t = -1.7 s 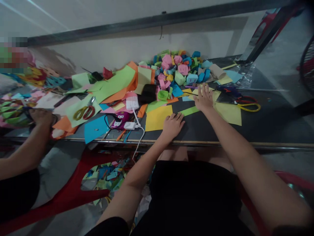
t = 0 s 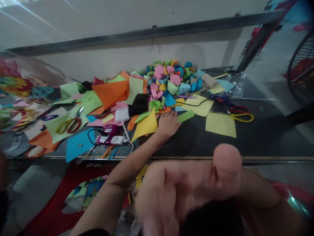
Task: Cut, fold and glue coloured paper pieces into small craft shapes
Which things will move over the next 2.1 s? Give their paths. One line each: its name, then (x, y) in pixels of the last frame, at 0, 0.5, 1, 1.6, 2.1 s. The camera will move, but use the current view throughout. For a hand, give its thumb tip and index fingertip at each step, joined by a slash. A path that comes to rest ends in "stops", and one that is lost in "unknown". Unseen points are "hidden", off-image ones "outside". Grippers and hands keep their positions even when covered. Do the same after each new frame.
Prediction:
folded lime-green paper: (185, 117) (178, 105) (179, 95) (183, 87) (183, 81)
left hand: (178, 123)/(176, 115) (175, 114)/(178, 114) (180, 114)/(178, 104) stops

